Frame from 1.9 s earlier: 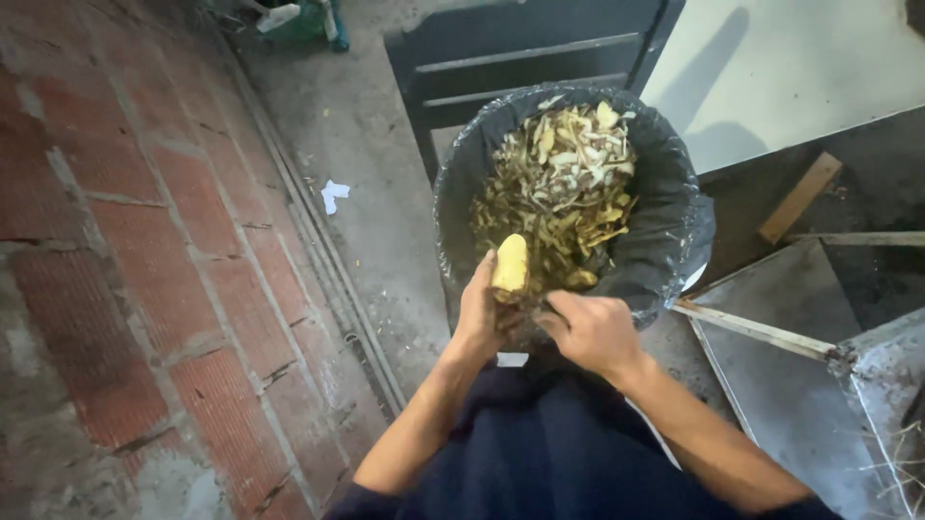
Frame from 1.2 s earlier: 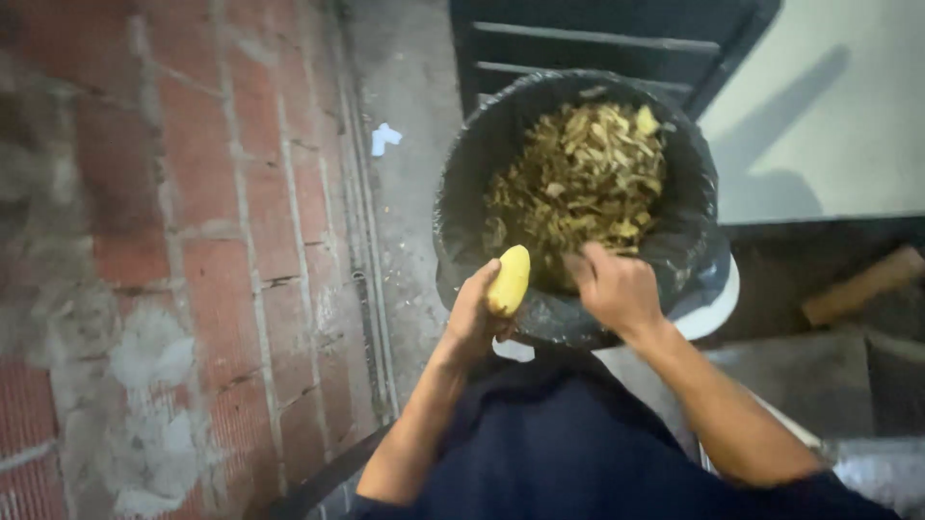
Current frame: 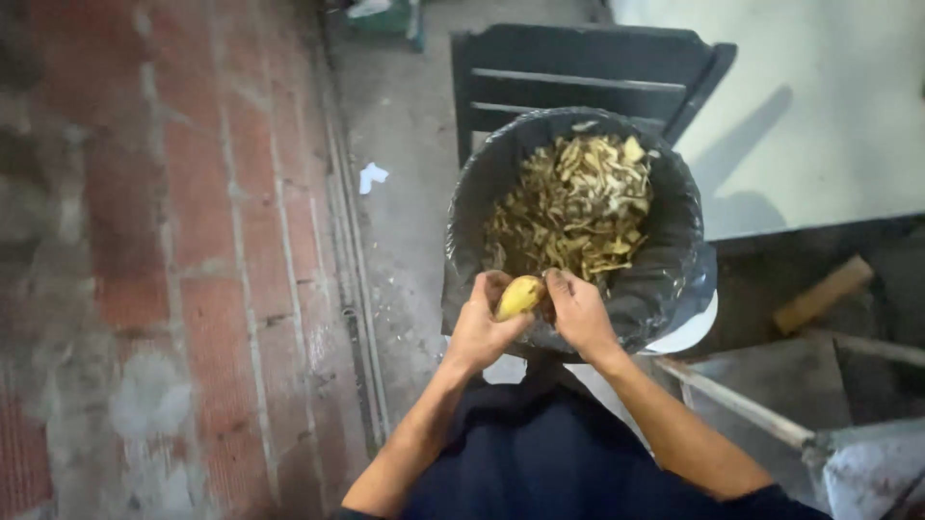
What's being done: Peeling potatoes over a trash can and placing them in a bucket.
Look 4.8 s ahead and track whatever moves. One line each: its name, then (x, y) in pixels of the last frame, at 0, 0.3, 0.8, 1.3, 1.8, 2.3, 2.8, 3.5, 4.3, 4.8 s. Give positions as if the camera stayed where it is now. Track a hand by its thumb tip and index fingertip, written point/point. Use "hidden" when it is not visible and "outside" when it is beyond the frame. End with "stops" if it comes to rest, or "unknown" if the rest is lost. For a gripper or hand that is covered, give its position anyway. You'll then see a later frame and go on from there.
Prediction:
small potato: (519, 298) (494, 288) (494, 290) (517, 288) (539, 284) (539, 291) (530, 308) (487, 278) (490, 250) (498, 258)
metal peeler: (546, 289) (525, 295) (528, 304) (556, 291) (563, 294) (573, 281) (576, 290) (528, 283) (495, 272) (520, 269)
left hand: (531, 315)/(508, 274) (513, 311)/(499, 277) (498, 293)/(489, 257) (536, 305)/(524, 267) (559, 311)/(540, 277) (544, 316)/(543, 320) (537, 318)/(539, 311) (495, 302)/(507, 272) (492, 274)/(482, 246) (497, 273)/(489, 239)
right hand: (554, 271)/(543, 296) (528, 295)/(536, 300) (532, 300)/(546, 310) (561, 283)/(575, 285) (573, 285)/(588, 283) (580, 297)/(582, 288) (580, 284)/(582, 282) (531, 285)/(546, 289) (506, 277)/(530, 290) (524, 274)/(545, 286)

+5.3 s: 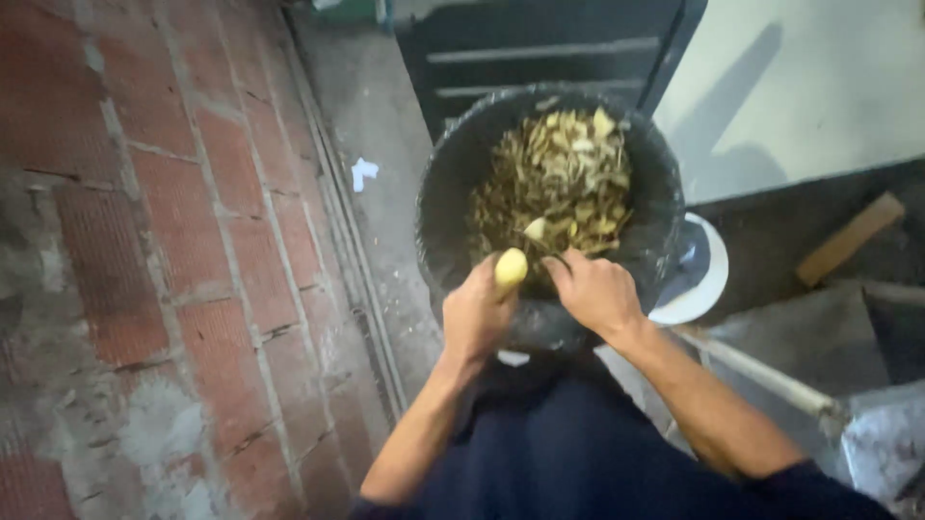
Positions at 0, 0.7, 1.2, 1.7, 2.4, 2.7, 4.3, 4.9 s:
small potato: (510, 270) (500, 284) (498, 285) (487, 252) (776, 351) hidden hidden hidden
metal peeler: (538, 264) (539, 283) (543, 263) (590, 292) outside outside hidden outside
left hand: (514, 284)/(500, 254) (526, 293)/(513, 269) (520, 304)/(502, 265) (503, 278)/(494, 241) (762, 375)/(785, 335) (789, 505)/(827, 467) outside outside
right hand: (544, 270)/(561, 276) (543, 289)/(558, 274) (543, 273)/(553, 267) (596, 298)/(615, 308) outside outside unknown

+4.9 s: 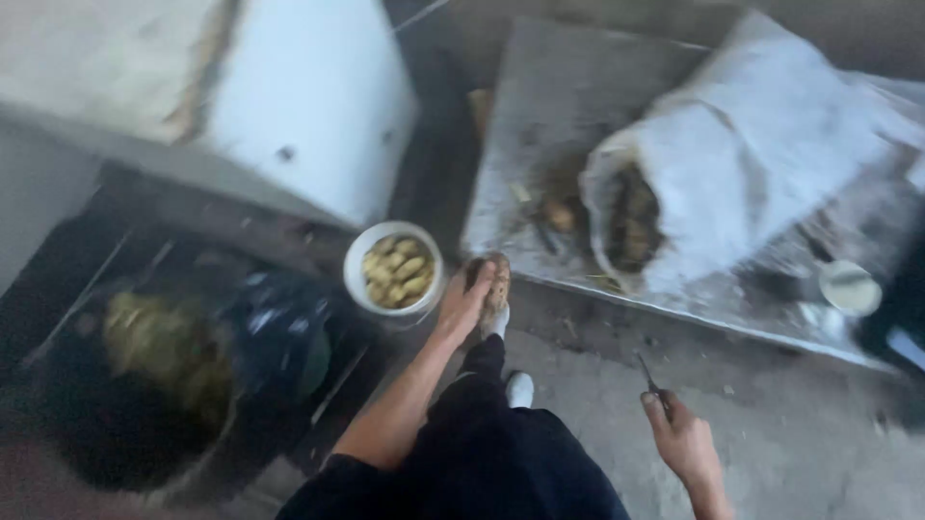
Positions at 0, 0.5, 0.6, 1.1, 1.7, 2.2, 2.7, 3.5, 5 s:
large oval potato: (491, 282) (214, 450) (191, 449) (142, 465) (116, 480) (105, 482) (127, 486) (67, 509) (118, 494)
metal peeler: (650, 380) (285, 435) (220, 464) (135, 476) (133, 424) (131, 424) (108, 483) (138, 438) (133, 426)
left hand: (495, 270)/(492, 260) (171, 446)/(196, 423) (153, 453)/(176, 433) (107, 460)/(131, 443) (78, 481)/(123, 444) (62, 490)/(96, 457) (94, 498)/(121, 474) (14, 513)/(67, 471) (80, 509)/(116, 464)
right hand: (646, 395)/(654, 394) (290, 442)/(289, 423) (227, 470)/(223, 449) (133, 462)/(149, 442) (129, 424)/(161, 407) (120, 422)/(143, 407) (109, 482)/(125, 458) (131, 443)/(159, 434) (133, 429)/(157, 412)

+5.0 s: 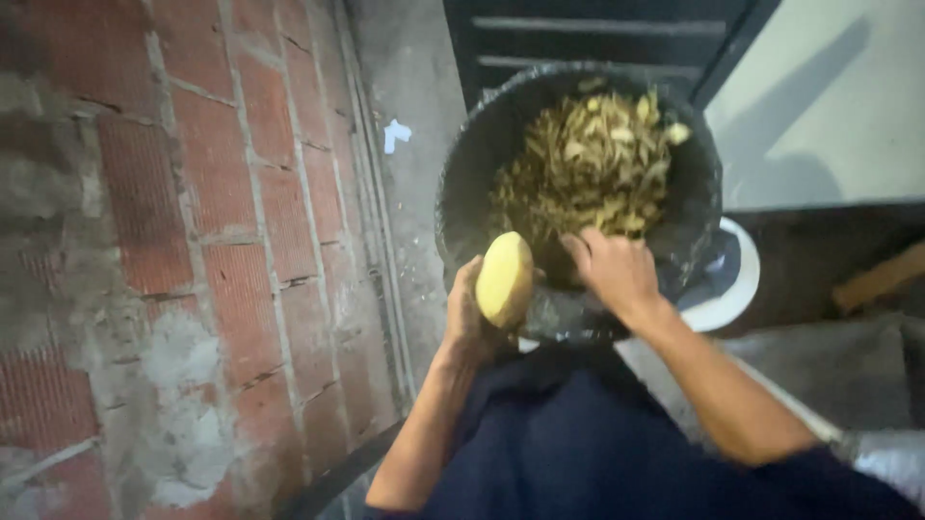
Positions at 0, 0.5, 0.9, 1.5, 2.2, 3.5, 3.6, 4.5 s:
large oval potato: (504, 280) (506, 284) (490, 270) (484, 262) (484, 261) (487, 258) (494, 259) (483, 269)
metal peeler: (559, 240) (557, 246) (503, 301) (521, 262) (512, 278) (542, 262) (521, 267) (553, 254)
left hand: (476, 253)/(521, 251) (478, 266)/(516, 257) (462, 258)/(484, 240) (469, 237)/(500, 244) (470, 235)/(496, 248) (460, 232)/(511, 239) (467, 232)/(510, 240) (457, 237)/(499, 246)
right hand: (562, 248)/(584, 255) (558, 251)/(578, 254) (522, 316)/(542, 302) (533, 260)/(549, 267) (528, 272)/(544, 278) (554, 264)/(568, 267) (534, 275)/(551, 275) (550, 258)/(568, 261)

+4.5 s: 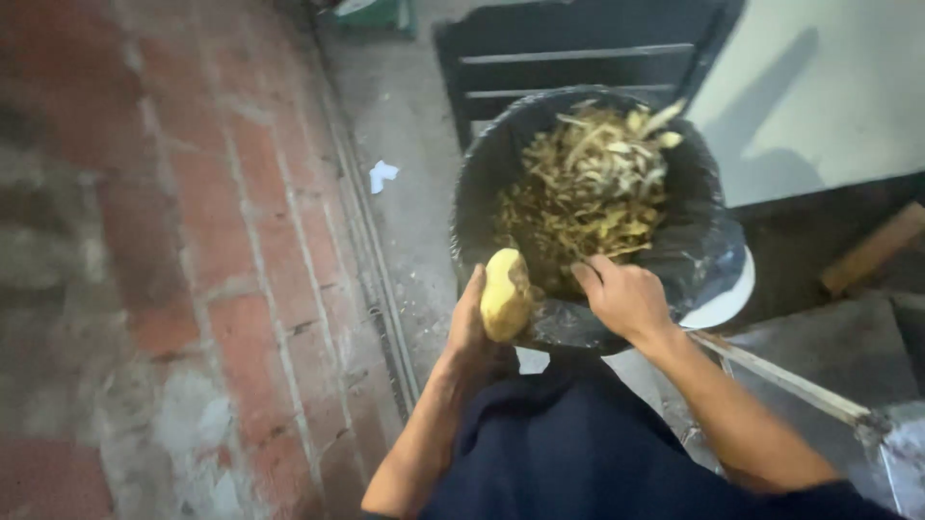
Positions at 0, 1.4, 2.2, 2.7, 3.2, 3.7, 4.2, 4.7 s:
large oval potato: (506, 295) (502, 280) (523, 300) (534, 298) (525, 292) (523, 308) (524, 274) (534, 275)
metal peeler: (571, 270) (537, 299) (568, 280) (568, 286) (559, 284) (557, 274) (581, 278) (576, 274)
left hand: (476, 267)/(518, 270) (475, 261)/(515, 273) (496, 276)/(532, 281) (511, 276)/(546, 282) (499, 273)/(537, 281) (506, 286)/(539, 288) (505, 259)/(519, 244) (536, 309)/(546, 254)
right hand: (570, 274)/(586, 276) (539, 313)/(560, 309) (567, 278)/(581, 283) (577, 276)/(592, 276) (571, 293)/(585, 289) (573, 269)/(584, 271) (588, 273)/(592, 280) (581, 275)/(576, 278)

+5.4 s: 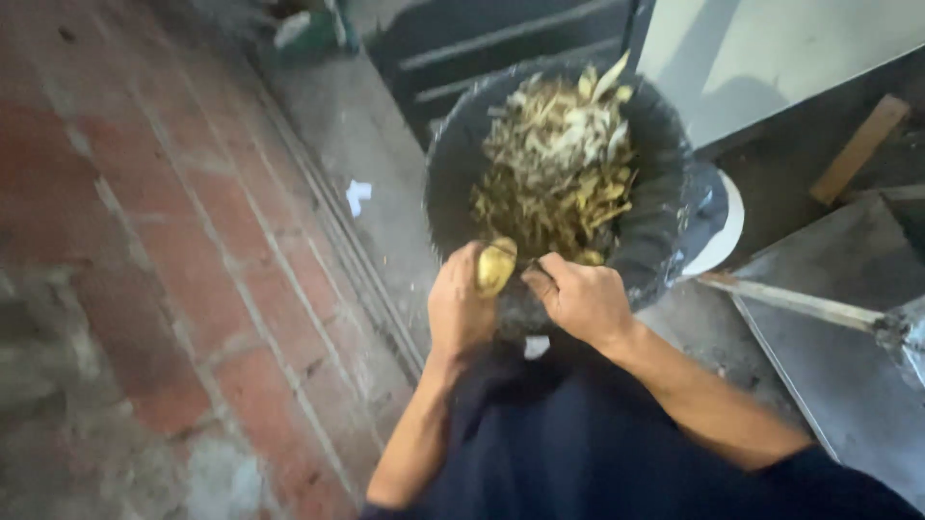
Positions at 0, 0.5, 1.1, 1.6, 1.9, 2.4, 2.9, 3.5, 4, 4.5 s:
large oval potato: (494, 267) (486, 270) (491, 277) (495, 276) (488, 263) (485, 275) (487, 282) stops
metal peeler: (525, 267) (528, 281) (533, 266) (529, 269) (523, 268) (495, 283) (550, 250) (549, 251) (532, 252) (536, 257)
left hand: (485, 280)/(481, 243) (509, 287)/(479, 244) (490, 288)/(469, 257) (511, 295)/(479, 259) (509, 293)/(476, 240) (499, 302)/(474, 243) (488, 297)/(472, 252) (479, 288)/(460, 245) (463, 281)/(498, 273) (470, 282)/(478, 254)
right hand: (535, 270)/(554, 270) (537, 274)/(553, 270) (528, 264)/(558, 268) (540, 257)/(560, 260) (536, 266)/(552, 270) (510, 296)/(535, 293) (548, 254)/(566, 261) (544, 260)/(559, 258) (538, 265)/(543, 262) (532, 269)/(543, 262)

